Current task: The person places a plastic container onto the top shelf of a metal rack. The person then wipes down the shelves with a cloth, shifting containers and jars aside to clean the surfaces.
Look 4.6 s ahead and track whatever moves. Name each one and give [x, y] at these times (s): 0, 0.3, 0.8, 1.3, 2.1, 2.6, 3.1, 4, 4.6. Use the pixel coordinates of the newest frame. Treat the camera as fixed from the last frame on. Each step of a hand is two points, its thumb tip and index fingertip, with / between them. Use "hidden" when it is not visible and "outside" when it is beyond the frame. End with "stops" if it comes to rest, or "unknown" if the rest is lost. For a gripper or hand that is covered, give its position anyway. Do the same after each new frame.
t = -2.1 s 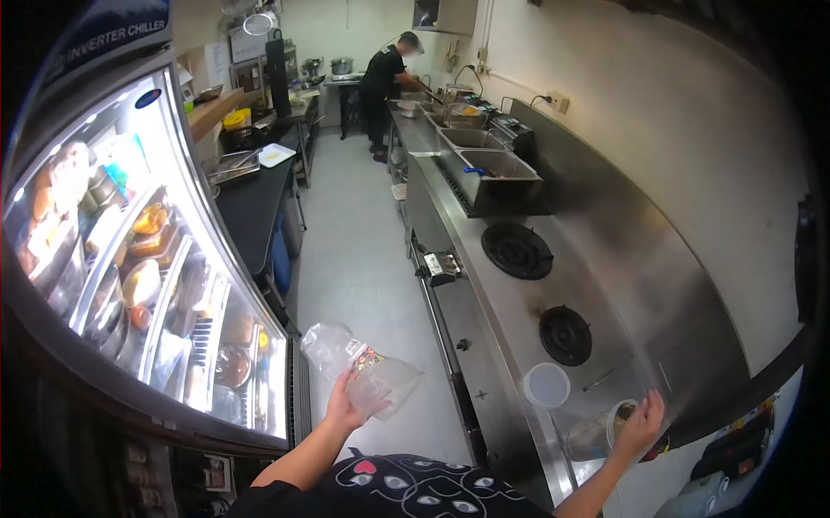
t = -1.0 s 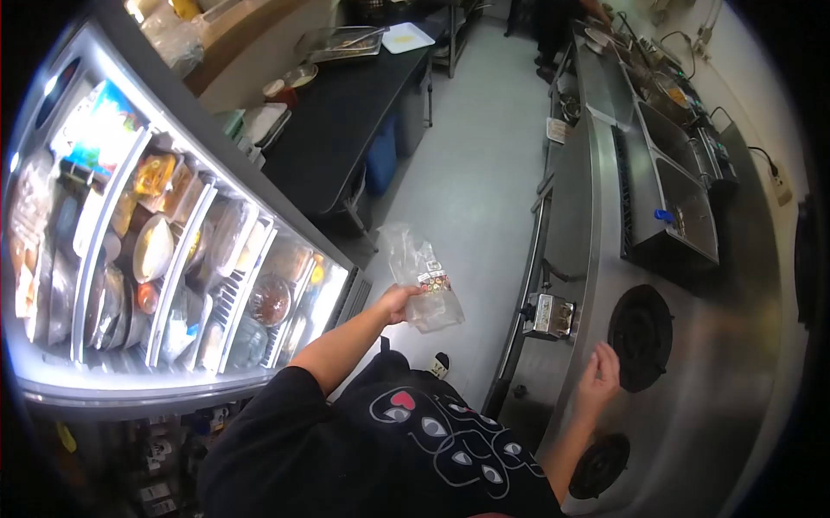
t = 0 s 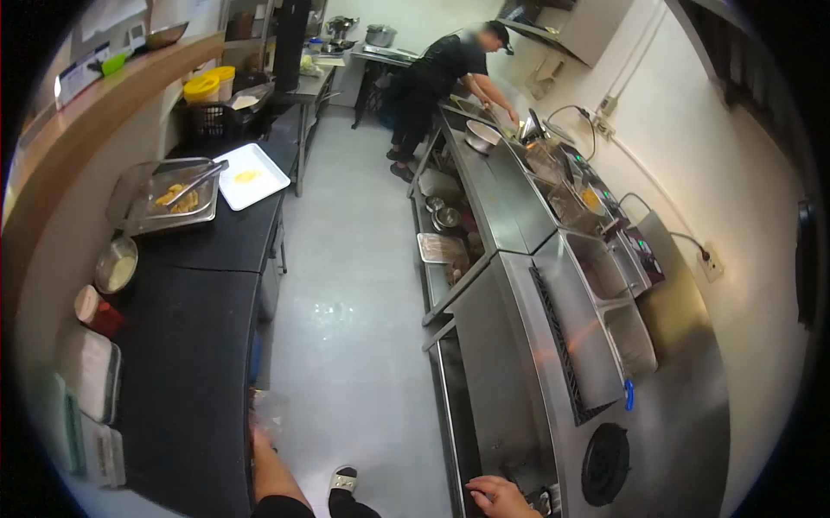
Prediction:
left hand: [253, 412]/[255, 409] [243, 415]/[245, 413] [276, 420]/[279, 417] [393, 436]/[395, 438] [411, 396]/[414, 410] [373, 262]/[394, 275] [412, 158]/[440, 179] [399, 124]/[408, 135] [395, 100]/[404, 112]
right hand: [479, 495]/[474, 486] [456, 481]/[451, 475] [445, 478]/[441, 470] [505, 510]/[511, 509] [568, 462]/[567, 474] [476, 288]/[473, 268] [432, 204]/[433, 187] [460, 165]/[481, 158] [452, 149]/[469, 146]

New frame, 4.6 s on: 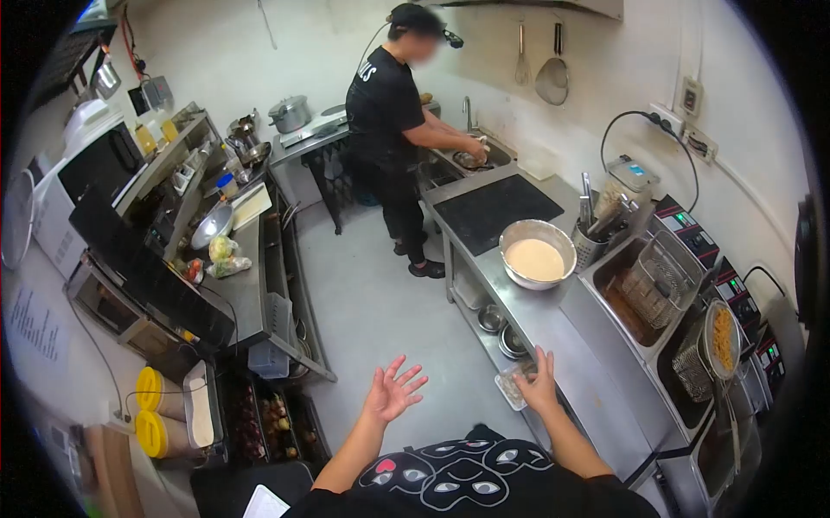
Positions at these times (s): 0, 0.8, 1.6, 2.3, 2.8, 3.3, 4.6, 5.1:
left hand: [376, 368]/[403, 357] [335, 303]/[354, 297] [348, 259]/[365, 261] [358, 264]/[373, 266] [368, 258]/[382, 262] [379, 259]/[390, 263] [392, 239]/[405, 236] [405, 226]/[421, 212]
right hand: [516, 378]/[540, 347] [486, 319]/[483, 311] [488, 328]/[495, 326] stops

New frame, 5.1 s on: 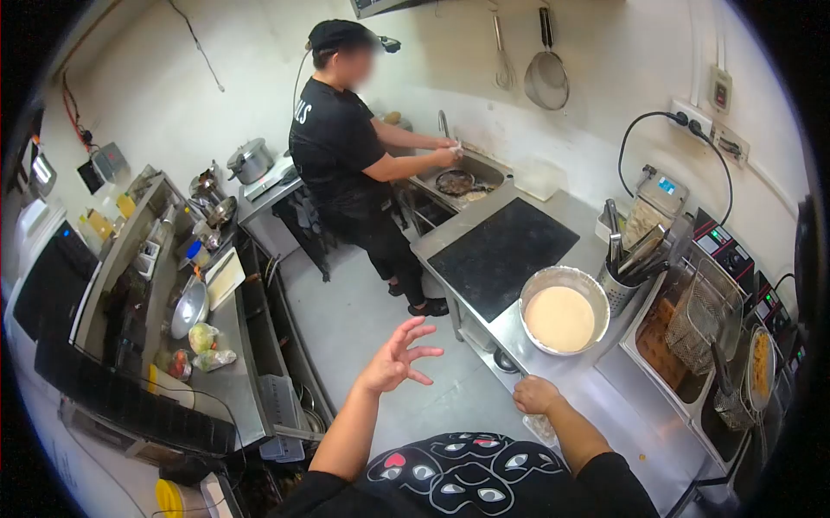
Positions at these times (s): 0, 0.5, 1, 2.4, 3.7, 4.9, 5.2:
left hand: [403, 355]/[420, 312] [436, 362]/[429, 342] [401, 440]/[388, 438] [378, 394]/[375, 391] [552, 471]/[549, 466] unknown
right hand: [517, 401]/[523, 399] [518, 402]/[522, 400] [517, 402]/[521, 401] [536, 442]/[536, 442] outside unknown

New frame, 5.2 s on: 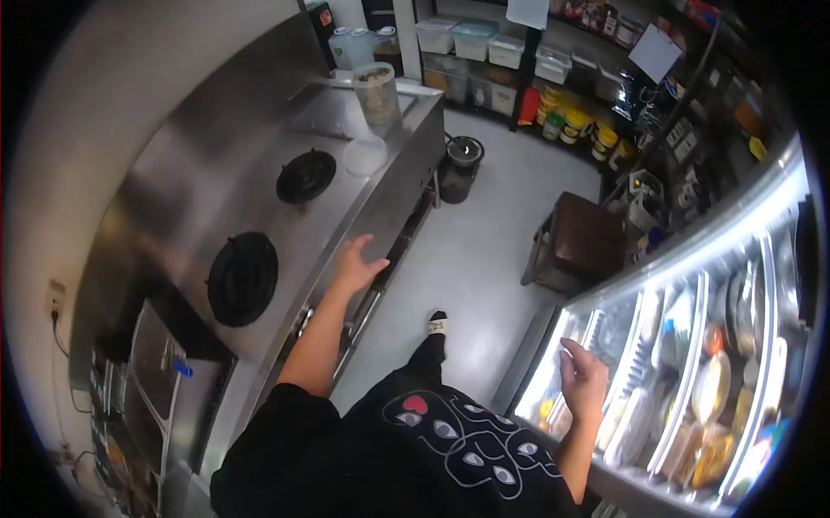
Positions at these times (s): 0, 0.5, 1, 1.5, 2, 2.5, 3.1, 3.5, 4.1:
clear plastic container of bay leaves: [377, 96] [377, 96] [377, 96] [377, 96] [375, 99] [376, 98] [383, 90] [396, 72] [409, 76]
round translucent plastic lid: [364, 155] [365, 158] [354, 125] [369, 75] [368, 82] [368, 77] [391, 65] [406, 48] [416, 49]
left hand: [385, 264]/[369, 236] [392, 150]/[357, 136] [383, 119]/[348, 107] [392, 79]/[377, 61] [389, 99]/[345, 91] [395, 83]/[352, 88] [363, 95]/[369, 96] [367, 76]/[376, 78] [394, 71]/[379, 78]
right hand: [566, 356]/[566, 341] [580, 183]/[580, 178] [528, 81]/[525, 78] [431, 57]/[423, 53] [392, 80]/[358, 73] [390, 75]/[359, 72] [410, 60]/[379, 47] [435, 45]/[404, 23] [446, 52]/[424, 27]

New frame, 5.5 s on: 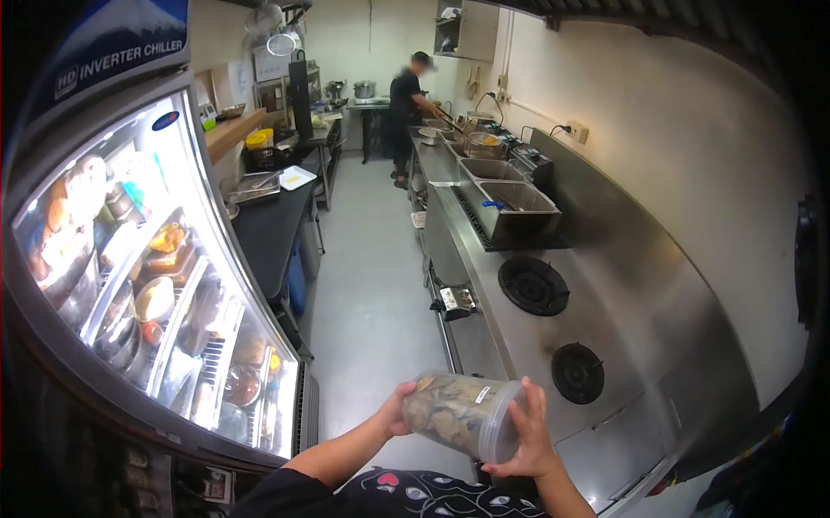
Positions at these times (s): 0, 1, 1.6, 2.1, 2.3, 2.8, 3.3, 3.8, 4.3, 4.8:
clear plastic container of bay leaves: [460, 416] [498, 495] outside outside hidden hidden hidden hidden hidden hidden
round translucent plastic lid: [503, 423] [544, 483] outside outside hidden hidden hidden hidden hidden hidden
left hand: [415, 383]/[445, 381] [442, 492]/[456, 477] outside unknown
right hand: [483, 467]/[507, 403] outside/[566, 467] outside outside unknown

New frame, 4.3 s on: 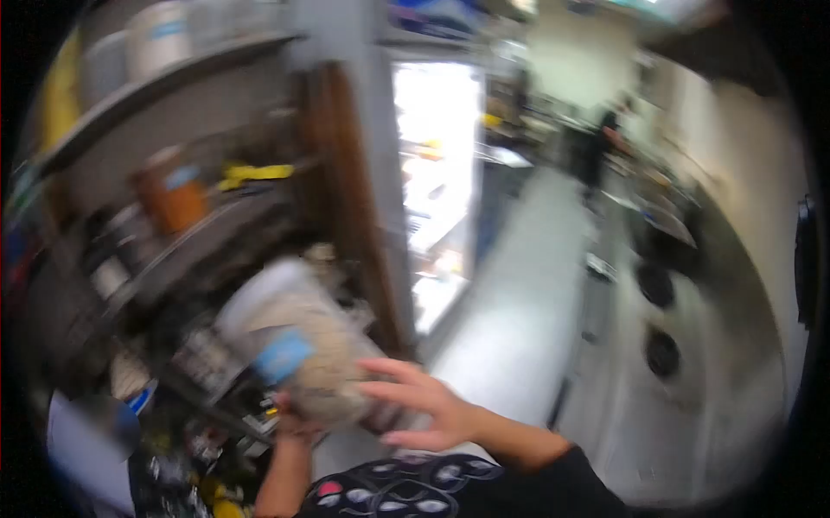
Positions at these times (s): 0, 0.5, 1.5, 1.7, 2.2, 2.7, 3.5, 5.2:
clear plastic container of bay leaves: [302, 350] [219, 333] [121, 37] [188, 45] [452, 210] [532, 203] [327, 6] hidden
round translucent plastic lid: [263, 295] [150, 281] [197, 34] [212, 7] [473, 153] [551, 143] hidden hidden
left hand: [279, 389]/[316, 360] [201, 407]/[216, 341] [130, 42]/[80, 61] [161, 58]/[161, 46] [432, 210]/[432, 180] [385, 110]/[384, 97] [208, 38]/[203, 28] unknown
right hand: [389, 440]/[363, 387] [396, 436]/[373, 393] [395, 340]/[390, 325] [399, 333]/[406, 311] [470, 255]/[485, 224] [562, 248]/[535, 220] [325, 7]/outside unknown

